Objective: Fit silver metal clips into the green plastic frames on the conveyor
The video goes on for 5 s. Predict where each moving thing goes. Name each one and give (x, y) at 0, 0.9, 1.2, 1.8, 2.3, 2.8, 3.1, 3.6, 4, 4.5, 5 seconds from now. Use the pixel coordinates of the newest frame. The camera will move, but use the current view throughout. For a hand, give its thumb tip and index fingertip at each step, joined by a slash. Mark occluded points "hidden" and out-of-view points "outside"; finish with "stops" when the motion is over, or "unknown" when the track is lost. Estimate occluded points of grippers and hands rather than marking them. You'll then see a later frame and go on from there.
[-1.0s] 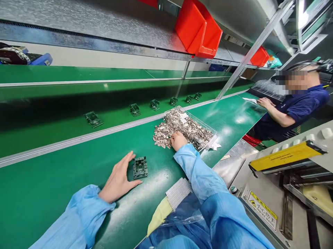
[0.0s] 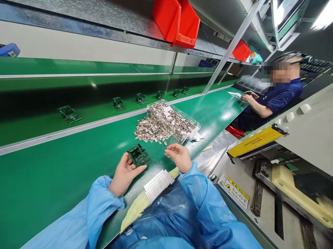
green plastic frame: (139, 156) (147, 168) (149, 171) (146, 174) (156, 192) (166, 178) (165, 182) (165, 179) (164, 175) (166, 178) (169, 182)
small silver metal clip: (166, 145) hidden hidden hidden hidden (174, 189) (173, 188) (172, 189) (171, 190) hidden hidden
left hand: (145, 165)/(135, 156) (148, 176)/(147, 161) (147, 174)/(149, 164) (147, 175)/(144, 166) (152, 193)/(154, 181) (167, 182)/(166, 170) (167, 186)/(164, 175) (170, 182)/(165, 171) (168, 178)/(160, 166) (165, 183)/(163, 169) (164, 186)/(165, 173)
right hand: (164, 150)/(166, 150) (154, 173)/(151, 174) (153, 172)/(153, 175) (148, 174)/(154, 176) (166, 192)/(168, 193) (169, 187)/(166, 190) (170, 188)/(164, 197) (168, 188)/(164, 197) (173, 189)/(168, 191) (167, 181)/(166, 183) (167, 181)/(170, 184)

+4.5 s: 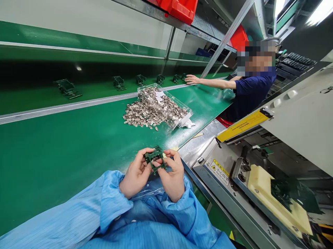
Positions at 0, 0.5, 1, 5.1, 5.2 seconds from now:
green plastic frame: (156, 160) (158, 163) (200, 196) hidden hidden
left hand: (154, 164)/(153, 151) (153, 166)/(155, 155) (181, 189)/(184, 170) unknown
right hand: (157, 163)/(155, 164) (156, 162)/(160, 165) (191, 215)/(197, 174) (149, 128)/(148, 128) (152, 127)/(151, 126)

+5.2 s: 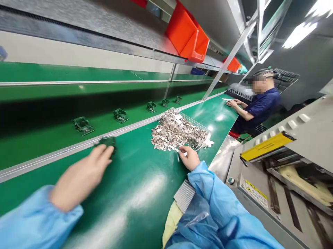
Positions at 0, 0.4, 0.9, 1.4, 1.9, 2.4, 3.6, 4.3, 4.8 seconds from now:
green plastic frame: (107, 145) (150, 171) (150, 174) (187, 184) (192, 191) (189, 192) (198, 189) (193, 185) (194, 184)
small silver metal clip: hidden hidden hidden (198, 190) hidden hidden (201, 199) (196, 196) (197, 197)
left hand: (97, 161)/(108, 149) (144, 192)/(154, 181) (147, 186)/(139, 159) (195, 197)/(181, 177) (190, 197)/(186, 183) (189, 196)/(184, 185) (199, 192)/(195, 181) (198, 189)/(192, 179) (196, 190)/(192, 178)
right hand: (180, 151)/(178, 150) (180, 151)/(182, 150) (185, 155)/(184, 154) (199, 189)/(198, 190) (194, 191)/(195, 194) (195, 193)/(197, 193) (200, 199)/(194, 203) (198, 200)/(198, 210) (198, 203)/(194, 214)

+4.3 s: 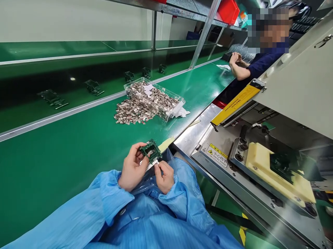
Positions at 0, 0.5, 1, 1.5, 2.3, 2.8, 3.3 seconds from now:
green plastic frame: (151, 152) (153, 151) (151, 149) (148, 147) (152, 155) (155, 159) (198, 188)
small silver metal clip: (156, 162) (157, 163) (150, 169) (150, 169) hidden hidden hidden
left hand: (150, 154)/(146, 146) (151, 156)/(148, 146) (150, 154)/(145, 144) (150, 151)/(142, 142) (149, 159)/(147, 148) (152, 163)/(150, 150) unknown
right hand: (157, 165)/(157, 174) (155, 168)/(152, 177) (147, 172)/(147, 185) (152, 168)/(151, 175) (152, 156)/(152, 157) (156, 157)/(160, 159) (205, 223)/(208, 172)

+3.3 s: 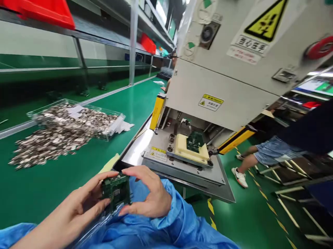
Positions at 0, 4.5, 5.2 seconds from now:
right hand: (122, 220)/(125, 173) (71, 152)/(76, 149) (77, 154)/(79, 153)

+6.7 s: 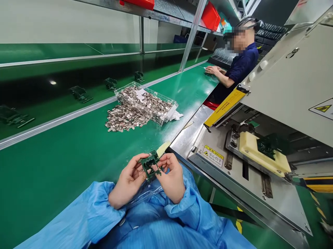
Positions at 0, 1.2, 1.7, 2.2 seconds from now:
green plastic frame: (151, 166) (150, 172) (141, 159) (145, 162)
left hand: (150, 170)/(148, 157) (148, 175)/(149, 164) (144, 163)/(138, 152) (144, 166)/(142, 155)
right hand: (154, 166)/(160, 161) (153, 175)/(162, 173) (146, 184)/(148, 185) (146, 175)/(143, 186)

